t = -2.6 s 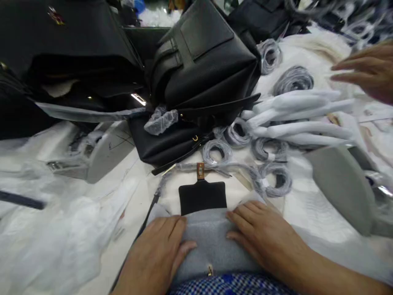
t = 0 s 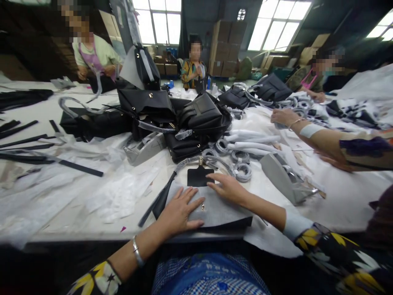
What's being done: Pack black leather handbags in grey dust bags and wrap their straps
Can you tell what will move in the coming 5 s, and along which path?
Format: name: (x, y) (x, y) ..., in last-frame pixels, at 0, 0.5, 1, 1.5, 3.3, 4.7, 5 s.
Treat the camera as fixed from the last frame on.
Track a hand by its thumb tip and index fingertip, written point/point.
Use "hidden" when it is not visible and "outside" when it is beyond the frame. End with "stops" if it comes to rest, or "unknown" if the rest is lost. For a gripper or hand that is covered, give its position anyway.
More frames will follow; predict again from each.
black leather handbag: (201, 195) (200, 199) (201, 204) (202, 199) stops
left hand: (202, 224)/(205, 199) (202, 225)/(204, 199) (202, 225)/(201, 201) (204, 226)/(209, 216) (199, 221)/(208, 214) (210, 228)/(215, 208) (203, 223)/(211, 208)
right hand: (208, 185)/(204, 176) (207, 189)/(200, 188) (208, 211)/(200, 207) (202, 209)/(202, 208) unknown

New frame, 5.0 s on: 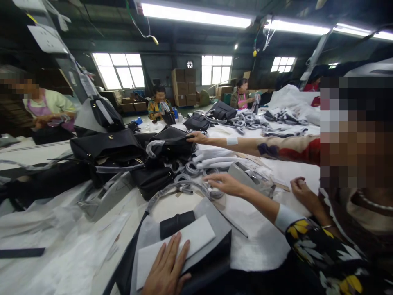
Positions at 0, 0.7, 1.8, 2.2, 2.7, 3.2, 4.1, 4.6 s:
black leather handbag: (179, 236) (179, 241) (176, 244) (177, 241) (178, 240) (177, 243) (169, 235) (169, 237)
grey translucent foam sheet: (181, 239) (180, 244) (179, 241) (180, 241) (179, 242) (178, 243) (163, 238) (160, 241)
white rectangular foam pad: (176, 248) (176, 249) (174, 243) (175, 243) (175, 246) (174, 246) (160, 240) (157, 243)
left hand: (184, 268)/(188, 244) (169, 266)/(189, 241) (183, 275)/(185, 236) (175, 261)/(187, 239) (185, 258)/(196, 238) (184, 259)/(195, 238) (175, 252)/(181, 230) (175, 251)/(178, 228)
right hand: (210, 183)/(204, 181) (211, 168)/(208, 158) (195, 265)/(188, 265) (208, 271)/(194, 264) (213, 255)/(198, 250) (223, 273)/(223, 265) (221, 241)/(216, 235) (229, 218)/(226, 219)

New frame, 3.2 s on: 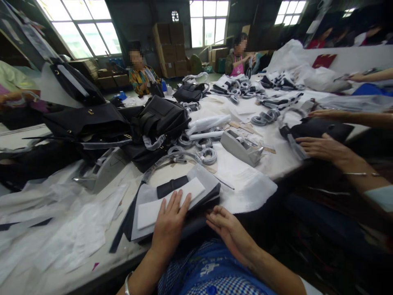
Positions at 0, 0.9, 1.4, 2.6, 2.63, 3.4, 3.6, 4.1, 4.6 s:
black leather handbag: (174, 201) (165, 194) (165, 196) (160, 194) (161, 193) (163, 197) (164, 199) (166, 207) (166, 205)
grey translucent foam sheet: (174, 201) (159, 197) (157, 199) (153, 196) (154, 196) (162, 198) (165, 201) (166, 210) (167, 209)
white rectangular foam pad: (171, 203) (157, 199) (154, 201) (151, 199) (152, 198) (160, 200) (164, 203) (164, 214) (165, 213)
clear plastic wrapping band: hidden hidden hidden (198, 225) (198, 226) (195, 226) (188, 201) (177, 162) (178, 164)
left hand: (180, 211)/(189, 195) (172, 207)/(175, 189) (172, 206)/(172, 188) (170, 204)/(170, 187) (170, 204)/(171, 187) (172, 207)/(179, 191) (176, 210)/(185, 196) (180, 223)/(188, 205) (179, 222)/(188, 205)
right hand: (212, 215)/(213, 211) (212, 196)/(207, 191) (219, 178)/(217, 180) (186, 218)/(188, 195) (186, 219)/(187, 196) (191, 218)/(185, 214) (194, 194)/(188, 195) (178, 172)/(181, 168) (179, 172)/(180, 168)

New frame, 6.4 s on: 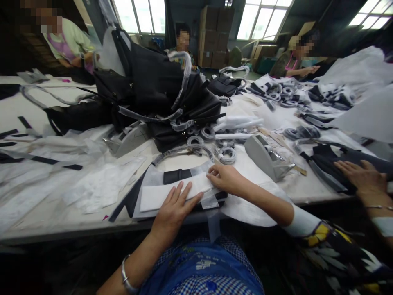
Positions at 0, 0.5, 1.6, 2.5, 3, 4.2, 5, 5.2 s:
black leather handbag: (178, 188) (177, 188) (178, 187) (179, 188) (178, 187) (181, 182) stops
grey translucent foam sheet: (178, 191) (177, 190) (178, 190) (179, 190) (178, 191) (181, 183) stops
white rectangular foam pad: (176, 193) (176, 193) (178, 191) (178, 191) (176, 193) (179, 184) stops
right hand: (209, 177)/(208, 176) (204, 176)/(208, 180) (211, 176)/(206, 168) (214, 209)/(204, 201) (195, 183)/(189, 174) (215, 214)/(210, 198) (227, 231)/(211, 224) (219, 230)/(208, 224)

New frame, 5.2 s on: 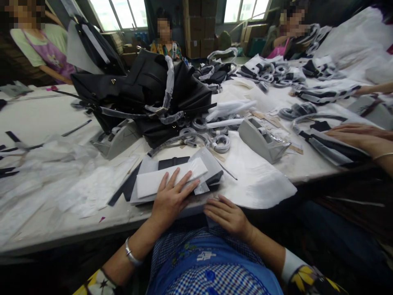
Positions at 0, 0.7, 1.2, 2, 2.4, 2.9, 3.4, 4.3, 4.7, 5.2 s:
grey translucent foam sheet: (176, 177) (176, 178) (174, 179) (170, 179) (170, 179) (167, 179) (167, 179) (167, 179) (171, 179) (171, 179)
clear plastic wrapping band: (206, 201) (202, 207) (198, 180) (200, 179) (199, 178) (199, 176) (199, 176) (198, 176) (199, 176) (196, 176)
piece of clear tape: hidden hidden hidden hidden hidden hidden (274, 132) (285, 151) (206, 169) (192, 165)
left hand: (188, 195)/(198, 181) (189, 193)/(199, 183) (192, 194)/(195, 188) (187, 189)/(197, 179) stops
right hand: (216, 217)/(205, 213) (211, 223)/(198, 221) (200, 165)/(192, 165) (192, 165)/(195, 159) (196, 158)/(196, 157) (271, 129)/(274, 135) (278, 123)/(283, 127) (284, 161)/(282, 160) (209, 170)/(207, 173) (196, 169)/(195, 163)

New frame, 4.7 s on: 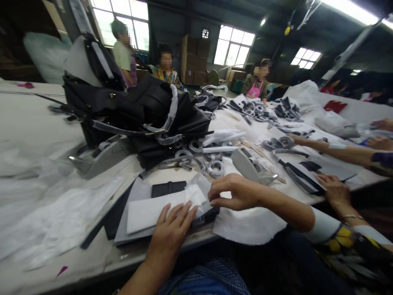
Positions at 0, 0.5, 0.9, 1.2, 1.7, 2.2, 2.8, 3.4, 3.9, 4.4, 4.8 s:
black leather handbag: (167, 205) (166, 204) (167, 203) (167, 202) (168, 203) (168, 204) (167, 204) (168, 202) (162, 196) (165, 178) (168, 182)
grey translucent foam sheet: (166, 210) (166, 209) (167, 207) (168, 207) (168, 208) (169, 206) (167, 205) (170, 200) (163, 187) (160, 169) (163, 176)
white rectangular foam pad: (166, 210) (167, 210) (167, 210) (168, 209) (168, 210) (168, 208) (164, 208) (168, 204) (160, 191) (158, 172) (162, 178)
clear plastic wrapping band: (198, 206) (195, 207) (195, 207) (196, 207) (196, 209) (197, 210) (193, 207) (195, 204) (184, 186) (176, 163) (183, 170)
piece of clear tape: (210, 202) (189, 192) (188, 190) (190, 189) (190, 193) hidden hidden hidden hidden hidden hidden
left hand: (184, 222)/(196, 208) (189, 221)/(196, 208) (190, 221)/(195, 207) (191, 221)/(196, 207) (190, 222)/(196, 207) (188, 224)/(196, 208) (134, 234)/(156, 216) (133, 233)/(154, 214) (141, 229)/(143, 207) (139, 212)/(136, 191) (145, 212)/(146, 193)
right hand: (214, 204)/(210, 206) (193, 196)/(193, 191) (190, 194)/(188, 183) (187, 189)/(186, 181) (188, 192)/(189, 188) unknown

